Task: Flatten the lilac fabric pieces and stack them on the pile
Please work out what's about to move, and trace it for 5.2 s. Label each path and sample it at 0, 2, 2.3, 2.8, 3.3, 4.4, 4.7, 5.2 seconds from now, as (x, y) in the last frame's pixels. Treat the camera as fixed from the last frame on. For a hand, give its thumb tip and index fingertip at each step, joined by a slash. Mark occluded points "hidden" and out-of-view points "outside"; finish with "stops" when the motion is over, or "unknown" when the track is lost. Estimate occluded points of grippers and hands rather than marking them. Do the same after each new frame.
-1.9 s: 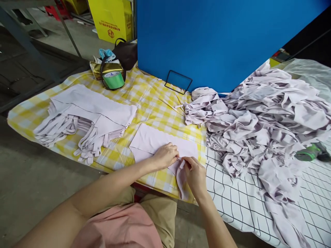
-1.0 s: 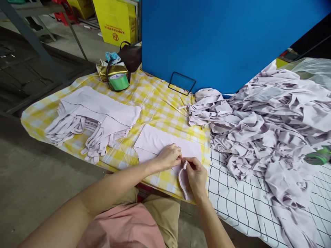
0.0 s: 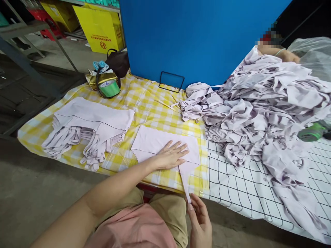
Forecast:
lilac fabric piece with straps: (167, 148) (165, 150) (159, 149) (156, 146) (159, 146) (165, 147) (167, 147) (168, 147)
left hand: (184, 161)/(189, 152) (148, 156)/(154, 146) (147, 157)/(155, 147) (153, 156)/(151, 153) (148, 153)/(149, 158) (149, 152)/(152, 152) (154, 149)/(154, 150) (155, 147)/(154, 149)

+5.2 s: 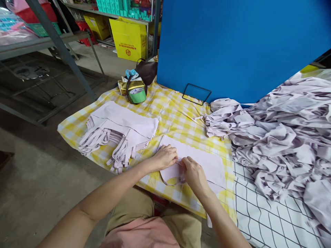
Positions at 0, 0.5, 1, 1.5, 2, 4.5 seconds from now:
lilac fabric piece with straps: (191, 163) (192, 163) (193, 164) (191, 164) (192, 164) (179, 158)
left hand: (177, 160)/(175, 161) (175, 160)/(173, 162) (172, 161)/(174, 164) (175, 167)/(175, 163) (174, 173)/(179, 158) (141, 140)/(141, 138)
right hand: (187, 164)/(181, 168) (184, 162)/(178, 165) (176, 179)/(176, 188) (161, 208)/(155, 200) (163, 210)/(158, 201) (231, 184)/(232, 185)

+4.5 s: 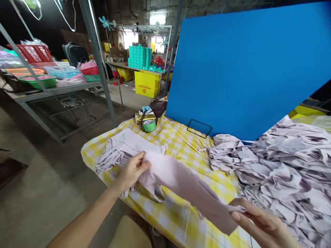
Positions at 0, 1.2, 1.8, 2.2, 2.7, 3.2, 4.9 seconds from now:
lilac fabric piece with straps: (181, 183) (138, 150) (135, 148) (131, 145) stops
lilac fabric piece with straps: hidden hidden (224, 158) (219, 168) (210, 215) (196, 202) outside
left hand: (152, 162)/(151, 162) (129, 129)/(128, 129) (146, 150)/(148, 139) (165, 170)/(168, 156) (195, 224)/(194, 224) (176, 181)/(180, 177) (192, 127)/(202, 129)
right hand: (228, 215)/(231, 218) (162, 149)/(162, 151) (221, 168)/(214, 163) (213, 181)/(212, 187) (209, 220)/(214, 237) (220, 199)/(218, 198) unknown

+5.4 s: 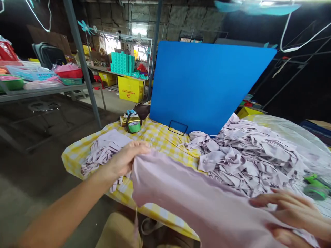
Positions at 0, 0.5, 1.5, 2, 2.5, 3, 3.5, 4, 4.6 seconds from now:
lilac fabric piece with straps: (202, 203) (185, 203) (175, 179) (177, 178) (174, 176) stops
left hand: (152, 150)/(143, 153) (153, 168)/(152, 163) (157, 155)/(160, 153) (169, 180)/(173, 170) (190, 181)/(193, 178) (200, 170)/(199, 173) (190, 168)/(190, 173) (193, 173)/(194, 168) (192, 175)/(195, 174)

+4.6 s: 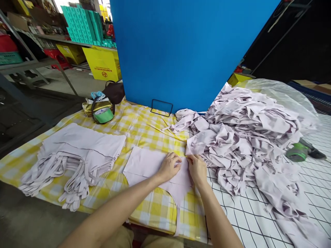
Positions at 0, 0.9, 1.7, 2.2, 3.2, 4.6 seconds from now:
left hand: (179, 164)/(182, 163) (178, 164)/(182, 165) (178, 164)/(183, 166) (176, 160)/(178, 155) (171, 159)/(175, 159) (176, 208)/(186, 198)
right hand: (190, 158)/(186, 159) (195, 158)/(188, 158) (188, 157)/(186, 160) (182, 161)/(182, 163) (184, 165)/(183, 158) outside

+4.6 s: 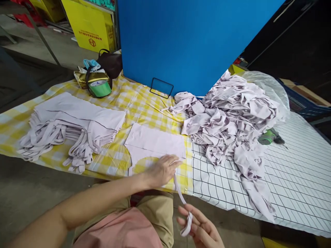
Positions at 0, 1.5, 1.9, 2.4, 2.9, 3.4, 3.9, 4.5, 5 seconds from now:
left hand: (173, 172)/(182, 165) (171, 181)/(182, 180) (174, 182)/(183, 183) (173, 183)/(174, 189) (169, 158)/(170, 157) (167, 151)/(168, 153) (169, 150)/(169, 152) (169, 150)/(170, 151) (165, 154)/(169, 153)
right hand: (193, 218)/(187, 205) (186, 185)/(184, 196) (187, 185)/(187, 197) (175, 181)/(175, 179) (176, 158)/(176, 163) (174, 152)/(171, 154) (177, 152)/(171, 155) (176, 152)/(172, 154) (175, 155)/(171, 158)

